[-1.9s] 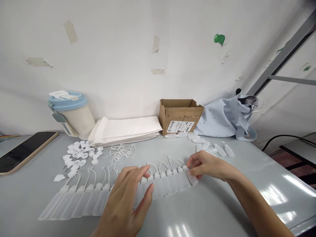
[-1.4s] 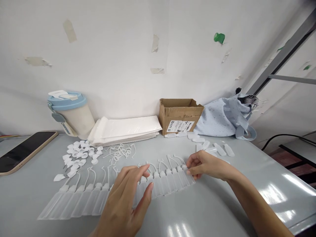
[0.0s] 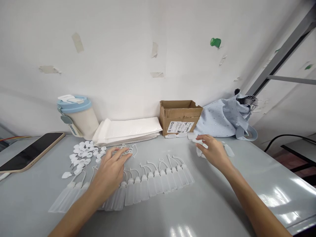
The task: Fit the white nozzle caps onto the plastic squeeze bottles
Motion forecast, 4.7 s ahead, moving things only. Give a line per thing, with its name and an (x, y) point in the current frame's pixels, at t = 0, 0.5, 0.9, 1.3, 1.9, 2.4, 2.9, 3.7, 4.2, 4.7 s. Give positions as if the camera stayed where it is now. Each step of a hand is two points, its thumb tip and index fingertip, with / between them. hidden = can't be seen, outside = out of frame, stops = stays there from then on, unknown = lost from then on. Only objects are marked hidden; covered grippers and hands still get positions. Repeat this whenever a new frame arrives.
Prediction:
translucent squeeze bottle: (170, 136) (170, 136) (170, 136) (167, 137) (175, 137) (157, 162) (151, 171) (152, 170) (155, 170) (171, 161)
white nozzle cap with tether: hidden hidden hidden hidden (134, 157) (136, 161) (148, 167) (152, 162) (155, 162) (170, 151)
left hand: (122, 161)/(132, 156) (140, 163)/(139, 161) (140, 162)/(138, 162) (140, 161)/(137, 166) (138, 155)/(138, 148) (131, 161)/(134, 161) (126, 162)/(131, 163) (139, 171)/(143, 168) (148, 176)/(152, 168) (150, 179)/(156, 168)
right hand: (198, 143)/(195, 142) (199, 144)/(193, 142) (189, 141)/(182, 138) (168, 140)/(166, 135) (173, 137)/(168, 134) (166, 164)/(156, 158) (160, 179)/(153, 163) (157, 179)/(151, 163) (156, 176)/(155, 163) (168, 158)/(171, 156)

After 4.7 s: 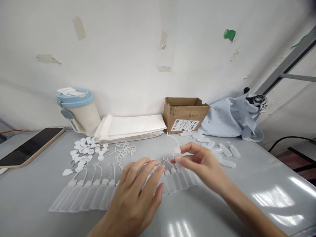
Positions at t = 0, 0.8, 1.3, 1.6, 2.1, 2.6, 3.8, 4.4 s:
translucent squeeze bottle: (179, 162) (201, 172) (200, 174) stops
translucent squeeze bottle: (186, 134) (186, 134) (186, 134) (186, 134) (186, 134) (188, 134) (191, 144) (167, 175)
white nozzle cap with tether: (177, 151) (197, 162) (195, 166) stops
white nozzle cap with tether: hidden hidden hidden hidden hidden hidden (128, 145) (143, 158)
left hand: (157, 180)/(164, 169) (150, 173)/(155, 161) (149, 173)/(154, 161) (148, 172)/(153, 161) (147, 172)/(151, 161) (138, 161)/(140, 151) (125, 146)/(127, 145) (140, 160)/(144, 159)
right hand: (176, 159)/(178, 156) (199, 167)/(201, 166) (199, 169)/(199, 171) (198, 170)/(199, 171) (195, 166)/(198, 170) (192, 136)/(189, 133) (188, 143)/(182, 138) (169, 180)/(164, 168)

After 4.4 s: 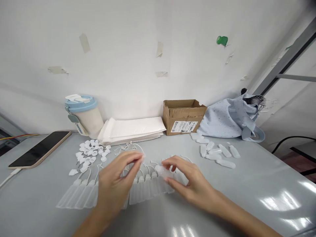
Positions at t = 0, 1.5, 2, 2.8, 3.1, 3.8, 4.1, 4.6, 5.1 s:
translucent squeeze bottle: (164, 173) (165, 179) (163, 186) outside outside outside stops
white nozzle cap with tether: (142, 157) (163, 167) (163, 171) (115, 225) (112, 222) stops
white nozzle cap with tether: hidden hidden hidden hidden hidden hidden hidden (127, 153) (124, 144)
left hand: (140, 159)/(143, 159) (153, 182)/(165, 178) (164, 193)/(164, 168) outside/(117, 224) outside/(115, 220) (106, 225)/(112, 195) (129, 159)/(128, 157) (130, 153)/(128, 154) (124, 144)/(124, 145)
right hand: (166, 178)/(161, 166) (164, 181)/(162, 169) (160, 189)/(165, 176) (179, 152)/(179, 156) (182, 150)/(181, 153) (192, 140)/(191, 144) (198, 137)/(198, 140) (202, 137)/(201, 140) (202, 142)/(202, 142)

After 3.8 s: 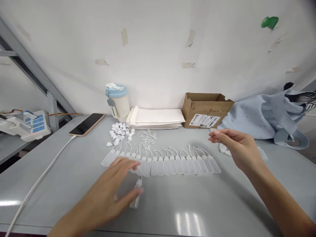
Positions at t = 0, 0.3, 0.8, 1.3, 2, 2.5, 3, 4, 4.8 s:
translucent squeeze bottle: (223, 148) (223, 148) (223, 148) (223, 146) (217, 139) (185, 160) (184, 161) (189, 159) (186, 165)
white nozzle cap with tether: hidden hidden (150, 136) (151, 128) (164, 135) (182, 154) (181, 155) (187, 149) (186, 154)
left hand: (136, 182)/(140, 164) (151, 141)/(150, 140) (152, 137)/(150, 138) (150, 127)/(148, 128) (163, 139)/(162, 140) (178, 156)/(176, 156) (178, 158)/(174, 156) (179, 159)/(186, 152) (180, 167)/(190, 155)
right hand: (214, 132)/(212, 136) (220, 131)/(219, 134) (225, 132)/(223, 135) (223, 138)/(223, 138) (214, 142)/(208, 139) (181, 166)/(181, 152) (181, 167)/(180, 152) (191, 156)/(186, 153) (190, 158)/(183, 157)

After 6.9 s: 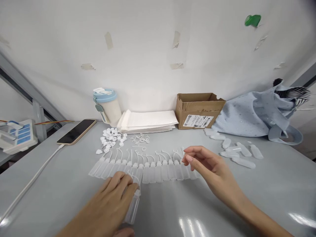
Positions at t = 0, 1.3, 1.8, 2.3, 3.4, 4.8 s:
translucent squeeze bottle: (230, 155) (227, 152) (217, 140) (180, 164) (175, 166) (171, 175)
white nozzle cap with tether: hidden (151, 145) (156, 149) (173, 166) (169, 161) (171, 165)
right hand: (188, 155)/(184, 154) (231, 154)/(222, 153) (207, 139)/(203, 142) (181, 162)/(185, 158) (173, 172)/(169, 160) (167, 182)/(170, 167)

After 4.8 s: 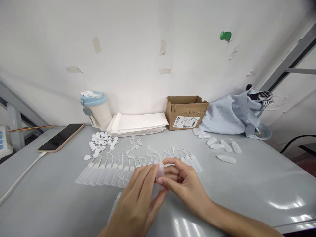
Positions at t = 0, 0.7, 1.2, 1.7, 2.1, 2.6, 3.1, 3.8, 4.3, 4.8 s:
translucent squeeze bottle: (160, 174) (137, 213) (132, 212) stops
translucent squeeze bottle: (227, 159) (227, 159) (227, 159) (227, 159) (227, 159) (227, 159) (227, 159) (223, 157) (211, 142) (164, 164)
white nozzle cap with tether: (160, 165) (140, 193) (136, 194) (135, 192) (136, 193) (136, 194) (136, 194) (136, 194) (136, 194) hidden
white nozzle cap with tether: hidden hidden hidden hidden hidden hidden (136, 142) (127, 132) (128, 129) (159, 159)
left hand: (160, 185)/(161, 169) (139, 229)/(138, 197) (134, 222)/(136, 198) (129, 219)/(135, 195) (130, 220)/(136, 198) (127, 160)/(129, 157) (140, 142)/(138, 138) (127, 129)/(127, 131) (129, 128)/(129, 130) (157, 159)/(160, 160)
right hand: (156, 180)/(159, 166) (147, 218)/(140, 196) (151, 191)/(148, 188) (153, 186)/(152, 189) (154, 183)/(153, 188) (182, 142)/(181, 145) (213, 144)/(216, 145) (232, 159)/(227, 158) (210, 145)/(212, 145) (167, 173)/(163, 161)

